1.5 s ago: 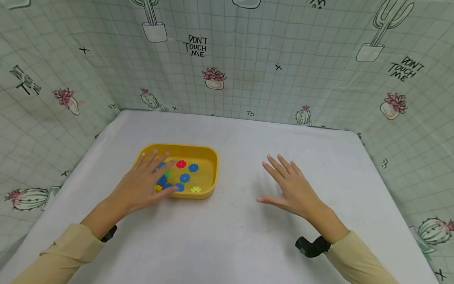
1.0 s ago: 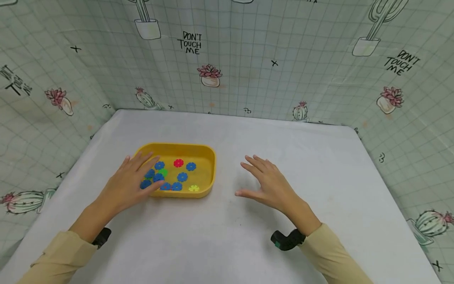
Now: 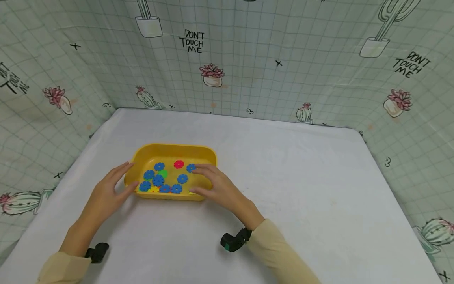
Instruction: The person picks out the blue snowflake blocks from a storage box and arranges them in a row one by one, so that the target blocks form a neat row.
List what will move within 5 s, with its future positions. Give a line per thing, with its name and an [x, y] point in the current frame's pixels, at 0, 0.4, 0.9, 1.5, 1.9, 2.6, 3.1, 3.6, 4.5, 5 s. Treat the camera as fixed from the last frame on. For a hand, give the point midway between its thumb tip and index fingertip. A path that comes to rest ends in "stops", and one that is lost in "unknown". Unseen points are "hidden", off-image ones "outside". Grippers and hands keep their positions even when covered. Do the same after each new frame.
blue snowflake block: [177, 189] [177, 189] [177, 189] [177, 188] [177, 188] [178, 187] [177, 181] [192, 175] [230, 171] [231, 174]
left hand: [140, 173] [129, 175] [132, 181] stops
right hand: [194, 180] [183, 179] [177, 185] [179, 188] [180, 188] [183, 183] [182, 178] [200, 173] [236, 169] [237, 172]

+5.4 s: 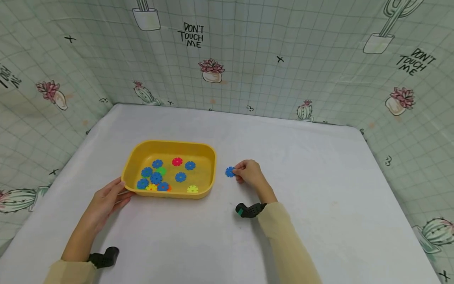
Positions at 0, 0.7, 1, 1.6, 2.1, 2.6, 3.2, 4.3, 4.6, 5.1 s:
right hand: [235, 170] [234, 171] [235, 169] [219, 160] [193, 168] [183, 169] [187, 166] [194, 169] [193, 170] [189, 170]

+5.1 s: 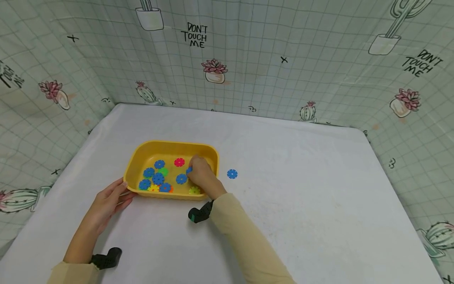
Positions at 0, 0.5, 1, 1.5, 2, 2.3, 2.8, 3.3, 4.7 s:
blue snowflake block: [190, 170] [185, 166] [194, 166] [208, 168] [225, 165] [235, 165] [243, 169] [246, 173] [244, 174]
right hand: [192, 171] [188, 163] [199, 163] [213, 165] [230, 163] [239, 163] [248, 167] [251, 171] [248, 173]

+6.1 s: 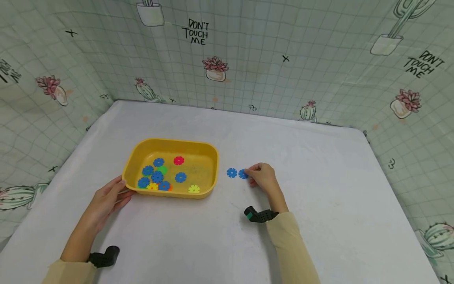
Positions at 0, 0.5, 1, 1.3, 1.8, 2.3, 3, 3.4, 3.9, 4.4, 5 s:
right hand: [248, 171] [238, 168] [212, 169] [197, 172] [184, 172] [183, 173] [184, 175] stops

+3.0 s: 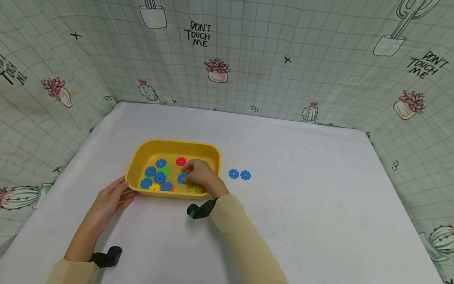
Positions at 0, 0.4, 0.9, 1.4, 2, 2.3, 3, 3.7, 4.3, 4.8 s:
blue snowflake block: [182, 178] [182, 179] [182, 179] [183, 179] [182, 179] [181, 178] [183, 171] [207, 168] [231, 170] [250, 172]
right hand: [186, 176] [185, 178] [185, 179] [186, 178] [185, 178] [185, 177] [186, 169] [213, 166] [237, 169] [255, 172]

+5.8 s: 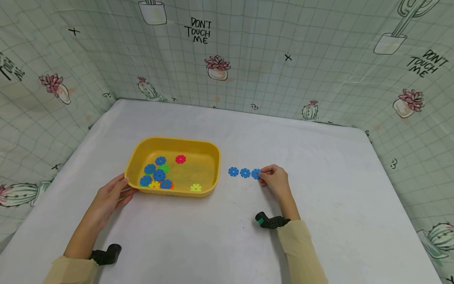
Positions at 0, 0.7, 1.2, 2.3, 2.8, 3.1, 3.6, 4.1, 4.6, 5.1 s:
right hand: [261, 172] [261, 173] [261, 173] [261, 173] [262, 171] [260, 169] [237, 169] [205, 173] [181, 178] [172, 181]

